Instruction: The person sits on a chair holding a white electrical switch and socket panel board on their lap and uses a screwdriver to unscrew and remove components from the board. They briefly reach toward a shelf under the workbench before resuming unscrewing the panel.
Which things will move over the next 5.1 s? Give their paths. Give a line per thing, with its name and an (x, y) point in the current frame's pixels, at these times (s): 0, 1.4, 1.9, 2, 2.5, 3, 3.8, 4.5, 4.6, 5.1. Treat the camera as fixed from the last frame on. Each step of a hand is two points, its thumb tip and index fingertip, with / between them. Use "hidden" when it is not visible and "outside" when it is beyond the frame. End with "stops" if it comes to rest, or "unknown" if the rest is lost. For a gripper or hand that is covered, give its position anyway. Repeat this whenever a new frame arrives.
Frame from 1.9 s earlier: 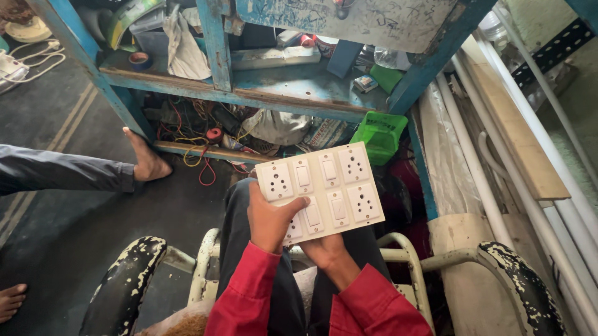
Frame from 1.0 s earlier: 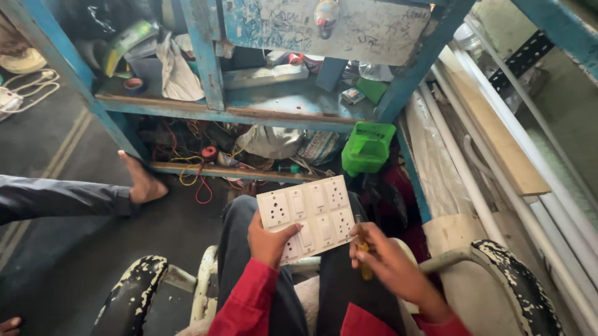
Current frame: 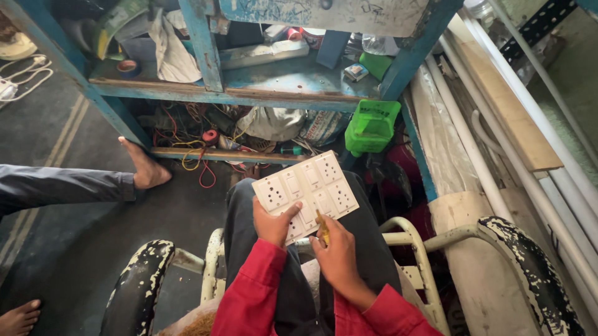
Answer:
white switch and socket panel: (306, 196) (302, 196) (302, 196) (301, 197) (300, 196) (299, 196) (299, 197) (300, 195) (302, 194) (281, 185)
yellow-handled screwdriver: (322, 227) (312, 197) (314, 197) (314, 199) (309, 200) hidden hidden (314, 197) (329, 187) (320, 100)
left hand: (299, 203)/(274, 191) (291, 203)/(274, 185) (291, 203)/(274, 185) (291, 203)/(273, 184) (290, 202)/(273, 185) (289, 199)/(272, 182) (290, 202)/(272, 186) (290, 204)/(271, 185) (289, 201)/(271, 182) (283, 203)/(253, 181)
right hand: (312, 239)/(318, 220) (312, 194)/(313, 184) (322, 205)/(326, 195) (319, 205)/(325, 194) (315, 208)/(315, 200) (326, 205)/(323, 196) (324, 205)/(325, 200) (322, 198)/(323, 201) (334, 185)/(332, 186) (313, 112)/(313, 105)

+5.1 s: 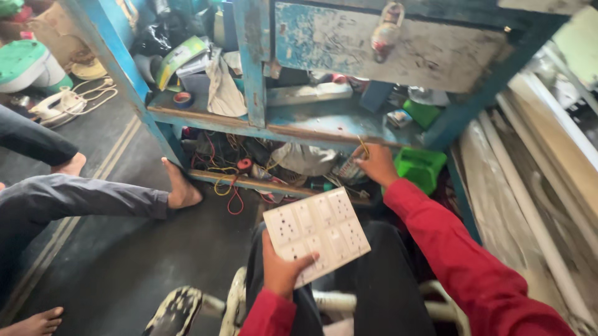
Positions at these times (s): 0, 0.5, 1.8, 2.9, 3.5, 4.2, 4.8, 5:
white switch and socket panel: (316, 236) (305, 219) (338, 236) (270, 231) (282, 230) (308, 224) (315, 224) (317, 225)
yellow-handled screwdriver: (363, 148) (316, 110) hidden (336, 271) (349, 284) (364, 286) (367, 282) (358, 287)
left hand: (316, 257)/(287, 227) (298, 238)/(277, 211) (342, 282)/(322, 236) (280, 283)/(301, 240) (294, 287)/(302, 237) (313, 279)/(280, 228) (318, 278)/(276, 229) (319, 283)/(276, 229)
right hand: (354, 160)/(356, 152) (318, 116)/(316, 116) (378, 224)/(360, 212) (303, 278)/(320, 273) (314, 281)/(331, 284) (330, 278)/(344, 284) (332, 279)/(341, 271) (333, 281)/(335, 267)

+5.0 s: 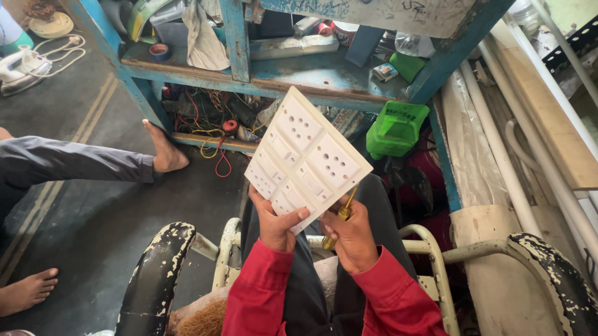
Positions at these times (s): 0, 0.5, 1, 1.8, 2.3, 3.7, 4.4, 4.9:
white switch and socket panel: (304, 162) (330, 168) (340, 171) (343, 174) (339, 174) (347, 183) stops
yellow-handled screwdriver: (342, 216) (337, 235) (344, 239) (353, 238) (348, 243) (360, 245) (358, 250) (355, 253)
left hand: (306, 213)/(264, 169) (330, 211)/(275, 166) (340, 216)/(281, 166) (344, 219)/(285, 168) (298, 193)/(272, 168) (300, 198)/(279, 167) (308, 201)/(278, 168) (319, 204)/(283, 167)
right hand: (319, 211)/(321, 200) (339, 207)/(332, 211) (350, 215)/(340, 211) (368, 210)/(347, 211) (364, 214)/(343, 216) (378, 218)/(339, 228) (366, 226)/(346, 227) (353, 231)/(351, 229)

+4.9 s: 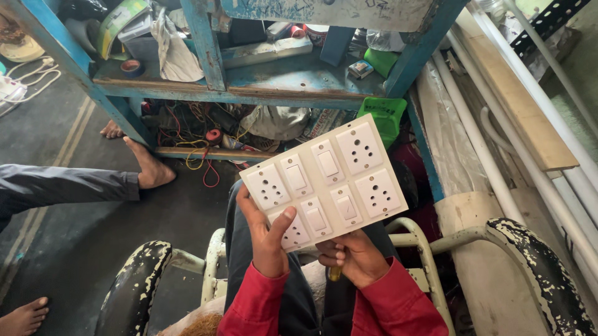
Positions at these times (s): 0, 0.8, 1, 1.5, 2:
white switch and socket panel: (322, 187) (307, 179) (312, 188) (324, 203) (324, 202)
yellow-handled screwdriver: (337, 254) (370, 222) (368, 208) (397, 226) (377, 229)
left hand: (292, 210)/(256, 175) (303, 215)/(259, 179) (317, 222)/(296, 189) (328, 232)/(304, 201) (329, 233)/(304, 201)
right hand: (333, 232)/(331, 231) (376, 199)/(354, 201) (355, 194)/(357, 200) (377, 219)/(376, 218) (373, 238)/(369, 215)

